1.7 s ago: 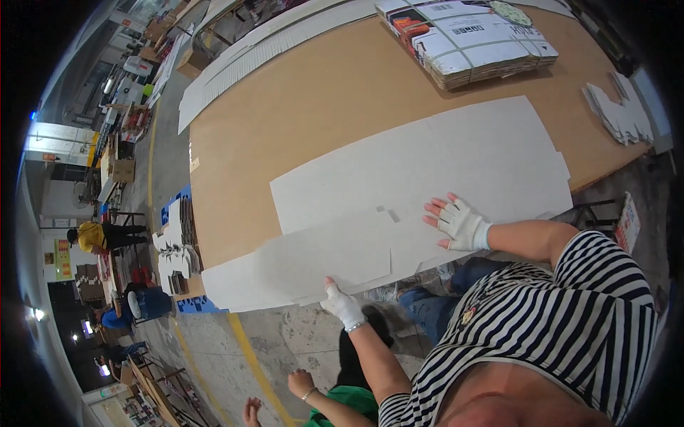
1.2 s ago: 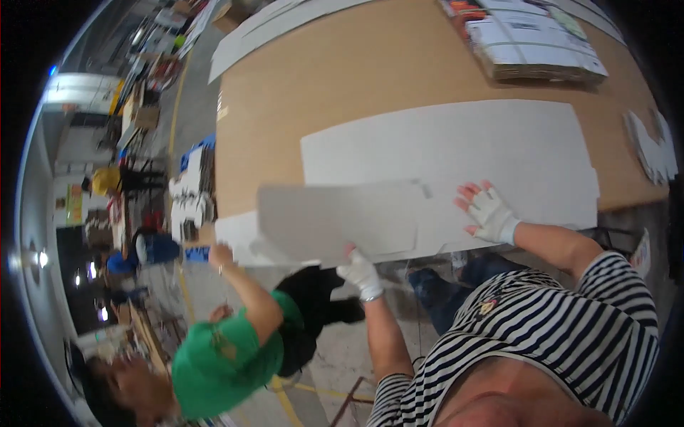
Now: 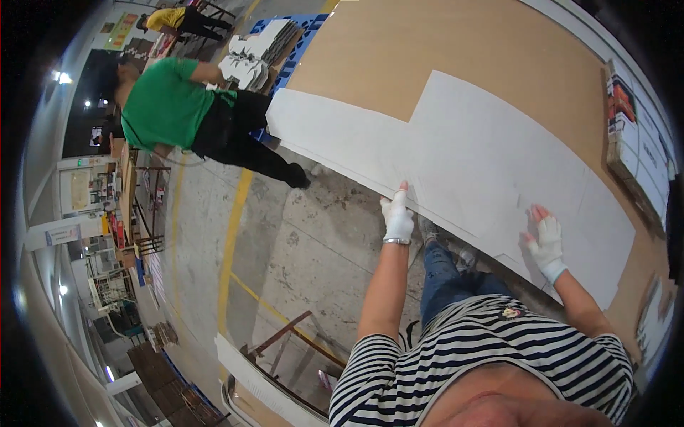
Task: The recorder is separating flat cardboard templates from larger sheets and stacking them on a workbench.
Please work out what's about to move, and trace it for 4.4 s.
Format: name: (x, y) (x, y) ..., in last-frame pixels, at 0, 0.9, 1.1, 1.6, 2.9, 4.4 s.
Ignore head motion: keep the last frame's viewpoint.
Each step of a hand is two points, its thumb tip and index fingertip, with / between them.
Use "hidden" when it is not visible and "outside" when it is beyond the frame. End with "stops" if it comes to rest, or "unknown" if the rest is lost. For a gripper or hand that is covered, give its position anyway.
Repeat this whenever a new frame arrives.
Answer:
stack of white cardboard templates: (449, 197) (447, 184) (449, 183) (455, 187) (460, 189) (461, 193)
left hand: (403, 183)/(391, 187) (414, 190)/(421, 201) (414, 191)/(420, 203) (415, 196)/(424, 210) (422, 195)/(421, 198) (421, 191)/(416, 191)
right hand: (528, 237)/(536, 207) (459, 153)/(463, 147) (462, 156)/(466, 153) (466, 158)/(471, 159) (471, 161)/(474, 157) (470, 160)/(476, 161)

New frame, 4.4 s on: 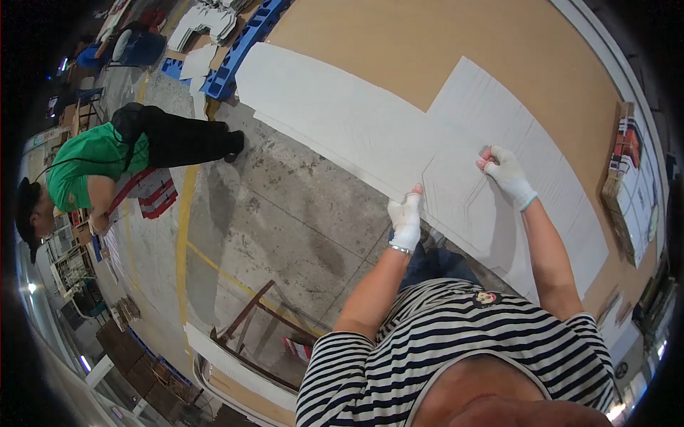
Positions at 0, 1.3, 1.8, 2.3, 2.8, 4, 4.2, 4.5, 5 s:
stack of white cardboard templates: (464, 196) (472, 196) (461, 196) (472, 209) (470, 217) (460, 192) (467, 194) (475, 194) (482, 194)
left hand: (420, 186)/(412, 183) (422, 183)/(405, 173) (411, 173)/(394, 166) (420, 174)/(398, 166) (419, 177)/(407, 172) (423, 196)/(403, 167) (437, 204)/(437, 183) (437, 229)/(462, 198) (486, 233)/(479, 219)
right hand: (480, 163)/(486, 166) (520, 200)/(526, 189) (531, 264)/(538, 254) (502, 266)/(508, 254) (505, 222)/(509, 209) (483, 152)/(483, 145) (503, 171)/(507, 154) (541, 245)/(560, 224) (541, 266)/(559, 248)

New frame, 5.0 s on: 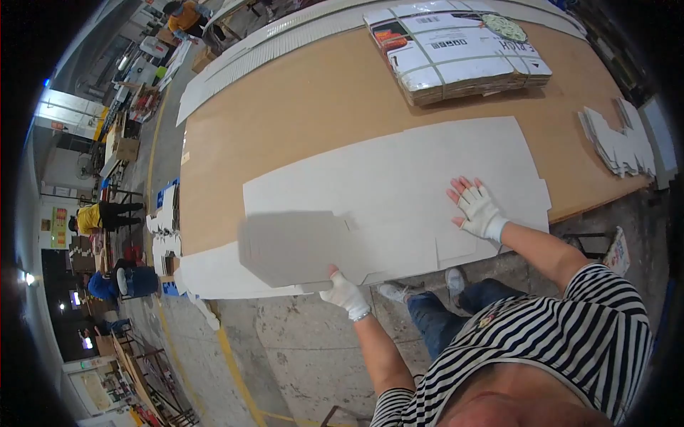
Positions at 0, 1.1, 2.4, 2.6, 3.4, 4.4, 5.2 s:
stack of white cardboard templates: (299, 249) (323, 249) (322, 252) (328, 251) (331, 246) (330, 251) (323, 251)
left hand: (335, 266)/(326, 262) (334, 271)/(325, 270) (343, 272)/(333, 271) (335, 271)/(331, 265) (344, 270)/(342, 265) (339, 269)/(337, 261) (349, 285)/(349, 276)

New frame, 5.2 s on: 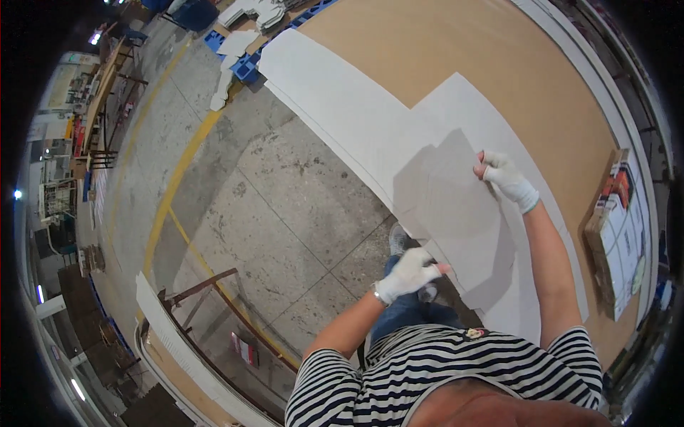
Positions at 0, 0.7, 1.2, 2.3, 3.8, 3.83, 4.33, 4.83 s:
stack of white cardboard templates: (454, 213) (447, 210) (446, 209) (448, 213) (453, 222) (453, 222) (453, 221) (454, 228)
left hand: (443, 266)/(443, 254) (398, 195)/(394, 195) (402, 195)/(397, 192) (408, 204)/(401, 197) (416, 211)/(406, 202) (416, 211)/(406, 202) (415, 210)/(403, 202) (419, 218)/(404, 205)
right hand: (476, 170)/(476, 167) (459, 178)/(469, 182) (459, 181)/(471, 184) (472, 189)/(478, 190) (481, 205)/(483, 197) (481, 205)/(483, 197) (480, 205)/(484, 197) (486, 213)/(487, 200)

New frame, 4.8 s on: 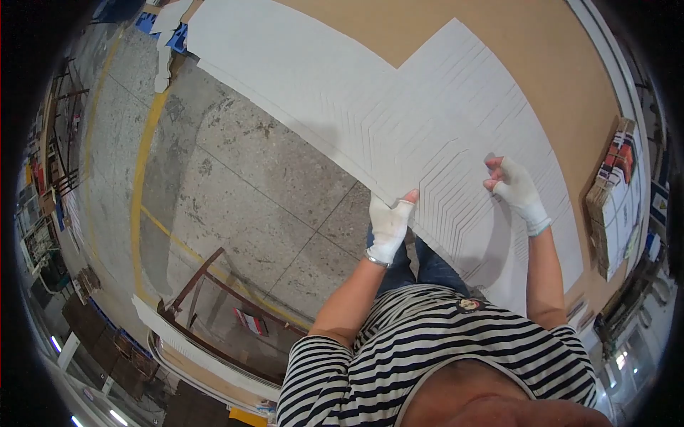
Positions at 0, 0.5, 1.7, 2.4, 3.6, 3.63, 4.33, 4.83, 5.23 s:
stack of white cardboard templates: (454, 203) (457, 200) (460, 204) (462, 211) (469, 219) (469, 219) (472, 222) stops
left hand: (414, 194)/(394, 177) (419, 198)/(402, 182) (424, 204)/(410, 188) (427, 207)/(411, 192) (437, 216)/(427, 203) (437, 216)/(427, 203) (441, 217)/(428, 204) stops
right hand: (489, 184)/(489, 168) (488, 184)/(488, 167) (491, 194)/(492, 168) (491, 197)/(495, 167) (497, 206)/(505, 172) (497, 206)/(506, 172) (500, 209)/(511, 175) stops

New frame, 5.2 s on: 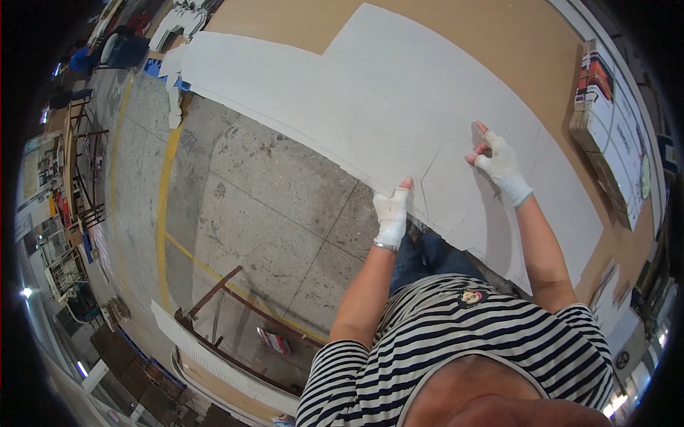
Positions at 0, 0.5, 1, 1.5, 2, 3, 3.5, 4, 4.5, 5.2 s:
stack of white cardboard templates: (441, 176) (443, 175) (452, 184) (451, 185) (455, 189) (461, 192) (445, 179) (444, 188) (434, 177) (400, 157)
left hand: (410, 180)/(395, 172) (408, 178)/(395, 172) (421, 190)/(410, 184) (420, 190)/(410, 182) (426, 194)/(414, 187) (430, 198)/(417, 189) (380, 199)/(363, 187) (443, 154)/(450, 138) (425, 134)/(432, 119) (391, 107)/(398, 94)
right hand: (471, 159)/(477, 125) (474, 161)/(478, 130) (482, 167)/(487, 137) (484, 168)/(487, 136) (487, 172)/(491, 141) (490, 177)/(491, 148) (492, 205)/(496, 189) (415, 252)/(419, 238) (384, 229)/(395, 224) (346, 190)/(357, 188)

